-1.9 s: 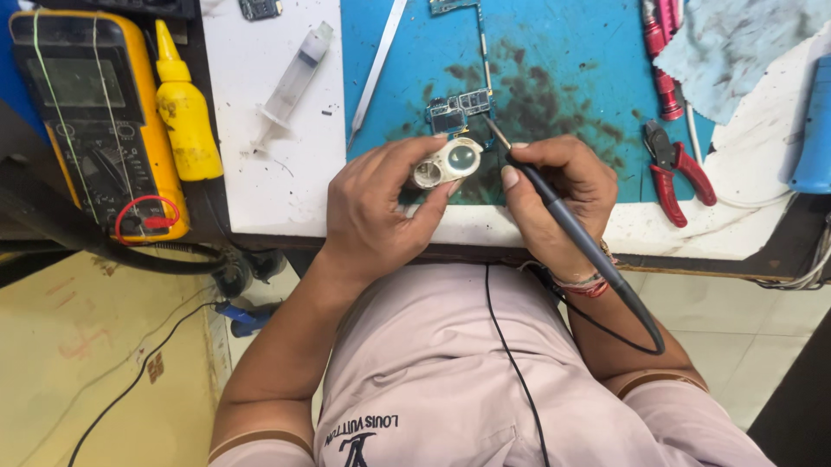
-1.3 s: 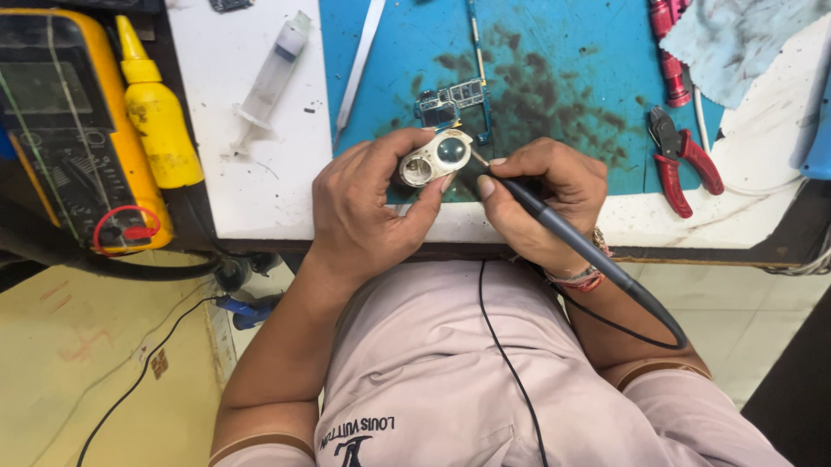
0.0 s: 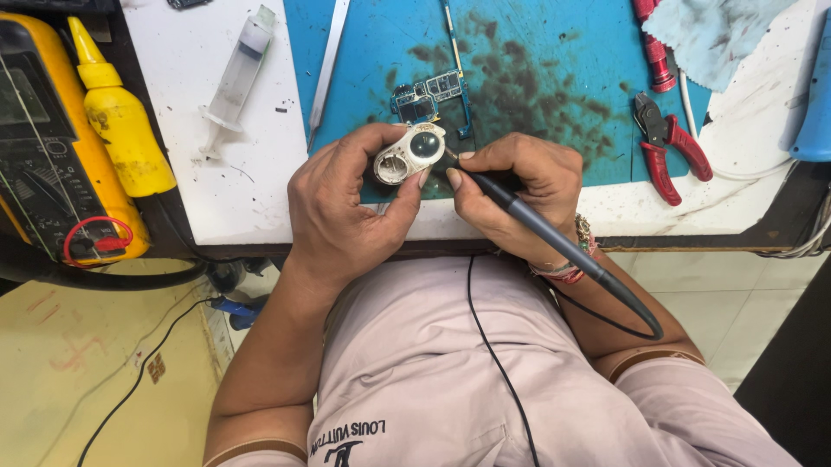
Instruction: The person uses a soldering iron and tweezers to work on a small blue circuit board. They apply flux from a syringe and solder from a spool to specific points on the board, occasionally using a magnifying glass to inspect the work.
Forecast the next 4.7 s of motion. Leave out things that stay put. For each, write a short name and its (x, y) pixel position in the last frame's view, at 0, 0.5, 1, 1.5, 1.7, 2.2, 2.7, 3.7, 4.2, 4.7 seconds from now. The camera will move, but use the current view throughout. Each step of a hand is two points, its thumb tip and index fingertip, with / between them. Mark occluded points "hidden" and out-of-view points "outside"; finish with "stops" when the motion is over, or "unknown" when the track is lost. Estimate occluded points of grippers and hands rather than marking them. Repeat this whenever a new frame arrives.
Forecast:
grey soldering iron: (535, 222) (534, 221) (535, 222) (534, 223) (536, 222) (537, 220) (533, 212) (567, 192) (555, 202) (553, 202)
white magnifying loupe: (409, 154) (409, 154) (408, 155) (410, 154) (411, 154) (412, 154) (345, 127) (288, 88) stops
left hand: (417, 170)/(399, 131) (419, 170)/(399, 131) (419, 171)/(398, 132) (419, 170)/(398, 131) (419, 171)/(398, 133) (419, 170)/(400, 131) (361, 140)/(323, 104) (418, 160)/(398, 103) (415, 170)/(407, 163) (417, 171)/(411, 162)
right hand: (455, 170)/(472, 163) (456, 168)/(472, 161) (454, 171)/(472, 164) (455, 170)/(472, 162) (455, 170)/(473, 162) (461, 166)/(479, 158) (469, 159)/(489, 148) (502, 148)/(505, 138) (483, 166)/(499, 162) (478, 165)/(498, 162)

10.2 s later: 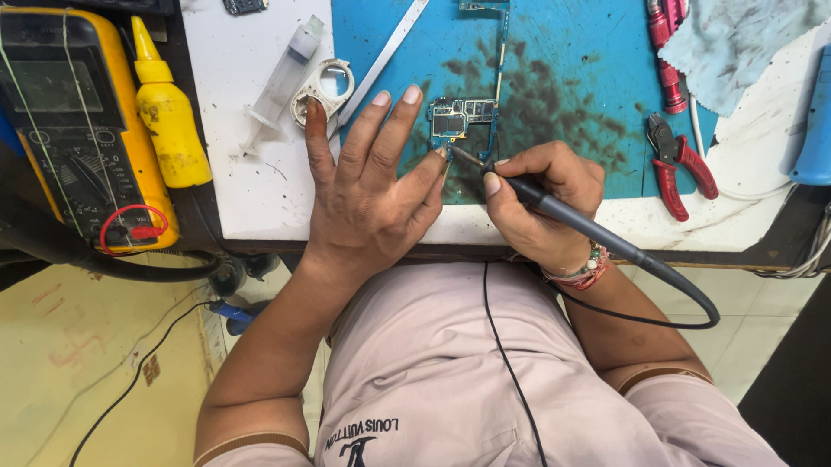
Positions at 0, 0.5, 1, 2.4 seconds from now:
right hand: (491, 173)/(511, 170) (493, 172)/(512, 169) (494, 171)/(511, 168) (504, 165)/(521, 152)

